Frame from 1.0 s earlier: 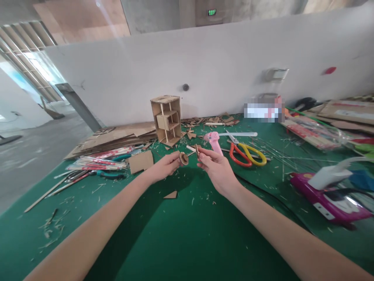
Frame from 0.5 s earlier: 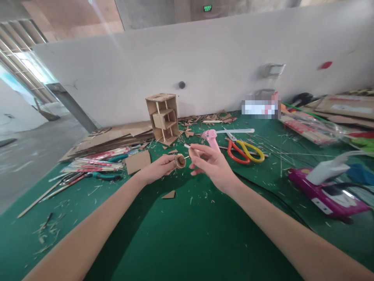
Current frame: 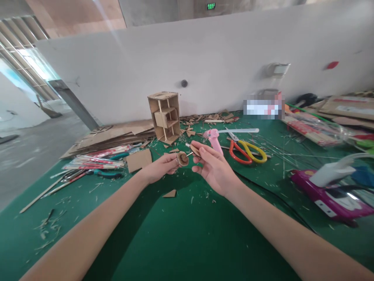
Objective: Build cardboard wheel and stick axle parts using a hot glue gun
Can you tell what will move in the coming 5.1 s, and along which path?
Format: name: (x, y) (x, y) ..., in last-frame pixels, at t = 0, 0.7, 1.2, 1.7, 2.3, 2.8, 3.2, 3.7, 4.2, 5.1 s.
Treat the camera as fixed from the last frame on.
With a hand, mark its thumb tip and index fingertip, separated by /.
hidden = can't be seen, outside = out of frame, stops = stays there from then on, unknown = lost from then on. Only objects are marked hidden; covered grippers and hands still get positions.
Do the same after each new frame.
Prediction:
flat cardboard disc: (195, 151) (190, 152) (192, 151) (192, 155) (199, 153) (191, 155) (190, 155) (192, 155) (192, 157) (188, 158)
right hand: (200, 149)/(195, 144) (191, 157)/(189, 142) (192, 155)/(191, 142) (192, 159)/(190, 145) (199, 153)/(197, 145) (194, 154)/(190, 148) (192, 155)/(188, 148) (195, 156)/(194, 145) (194, 159)/(192, 146) (194, 159)/(193, 152)

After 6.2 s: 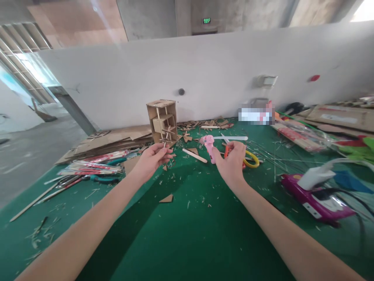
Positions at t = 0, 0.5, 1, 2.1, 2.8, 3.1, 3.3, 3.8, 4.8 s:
cardboard wheel on a stick axle: (167, 143) (170, 144) (169, 143) (173, 145) stops
flat cardboard disc: (169, 134) (173, 135) (170, 134) (176, 136) stops
pink hot glue gun: (209, 144) (208, 144) (208, 148) (204, 153) stops
left hand: (168, 149)/(167, 148) (175, 152)/(170, 154) (172, 150)/(169, 153) (176, 152)/(174, 157) (176, 152)/(176, 156) (175, 151)/(176, 156) (174, 151)/(176, 155) (173, 150)/(176, 154) (174, 151)/(172, 155)
right hand: (214, 147)/(224, 146) (210, 153)/(210, 148) (198, 155)/(198, 161) (194, 160)/(202, 173) (194, 159)/(202, 173) (193, 159)/(203, 173) (194, 159)/(203, 173) (194, 158)/(203, 173) (192, 161)/(203, 176)

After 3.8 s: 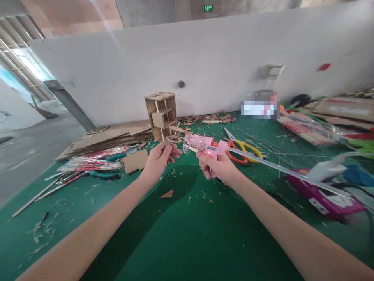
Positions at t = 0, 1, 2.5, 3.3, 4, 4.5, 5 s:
cardboard wheel on a stick axle: (174, 139) (173, 140) (174, 140) (174, 140) (183, 147) (189, 152) (177, 144)
flat cardboard disc: (177, 129) (176, 130) (178, 131) (178, 131) (189, 138) (196, 145) (180, 141)
pink hot glue gun: (207, 147) (206, 149) (207, 147) (208, 147) (222, 137) (223, 135) (221, 137)
left hand: (172, 145)/(176, 149) (174, 146)/(172, 150) (174, 147)/(173, 150) (172, 146)/(175, 150) (181, 152)/(181, 156) (187, 156)/(185, 162) (180, 148)/(177, 153)
right hand: (195, 153)/(205, 168) (193, 156)/(205, 171) (195, 154)/(203, 170) (196, 151)/(199, 162) (206, 139)/(205, 142) (202, 144)/(205, 139) unknown

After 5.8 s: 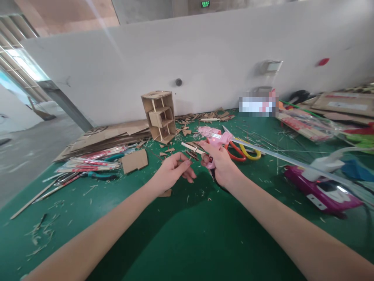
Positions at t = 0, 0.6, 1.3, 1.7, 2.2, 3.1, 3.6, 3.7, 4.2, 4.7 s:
cardboard wheel on a stick axle: (192, 155) (191, 154) (190, 153) (190, 152) (169, 139) stops
flat cardboard disc: (198, 148) (196, 148) (193, 150) (193, 149) (171, 136) stops
pink hot glue gun: (215, 139) (212, 144) (208, 144) (211, 142) (204, 145) (199, 153) stops
left hand: (192, 161)/(188, 165) (187, 155)/(189, 162) (187, 156)/(185, 164) (187, 154)/(186, 160) (171, 144)/(170, 149) (173, 144)/(172, 150) (172, 143)/(173, 150) (172, 143)/(173, 150) (170, 142)/(173, 149) (169, 142)/(173, 150)
right hand: (200, 142)/(203, 145) (199, 145)/(202, 148) (195, 148)/(197, 153) (199, 144)/(199, 149) (194, 150)/(196, 160) (192, 160)/(201, 170) (192, 161)/(201, 169) (192, 161)/(202, 169) (192, 161)/(207, 170) (192, 162)/(208, 170)

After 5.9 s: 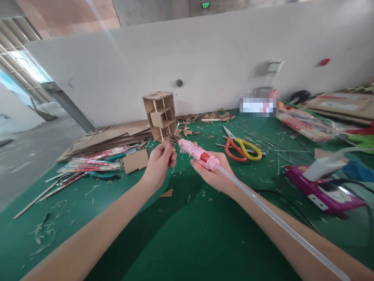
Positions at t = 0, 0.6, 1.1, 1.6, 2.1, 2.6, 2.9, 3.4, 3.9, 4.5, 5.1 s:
left hand: (174, 144)/(173, 151) (171, 141)/(174, 150) (169, 140)/(173, 151) (170, 143)/(172, 153) (173, 146)/(169, 152) (175, 145)/(172, 149) (173, 144)/(172, 151) (171, 144)/(173, 150) (170, 143)/(173, 151) (170, 141)/(171, 153) (168, 139)/(167, 157)
right hand: (194, 162)/(209, 170) (194, 163)/(210, 170) (193, 162)/(210, 171) (193, 162)/(209, 170) (193, 162)/(208, 170) (194, 160)/(199, 167) (193, 160)/(198, 168) (192, 161)/(199, 168) (193, 161)/(207, 171) (193, 161)/(207, 171) (193, 162)/(197, 168)

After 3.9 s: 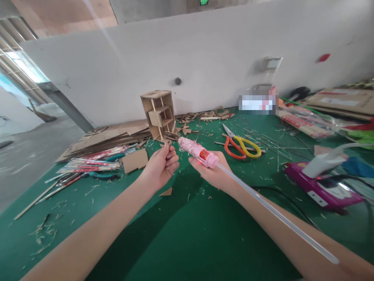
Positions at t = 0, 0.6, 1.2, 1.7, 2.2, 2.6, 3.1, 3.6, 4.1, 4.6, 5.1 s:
left hand: (169, 142)/(172, 150) (168, 140)/(169, 152) (167, 138)/(166, 156) (167, 138)/(168, 155) (166, 138)/(165, 155) (173, 141)/(169, 150) (177, 146)/(173, 147) (173, 142)/(170, 147) (172, 140)/(170, 149) (168, 142)/(169, 148) (167, 141)/(171, 149)
right hand: (191, 159)/(205, 169) (192, 160)/(205, 169) (192, 161)/(196, 166) (192, 162)/(196, 165) (192, 161)/(197, 165) (192, 161)/(202, 167) (193, 159)/(208, 166) stops

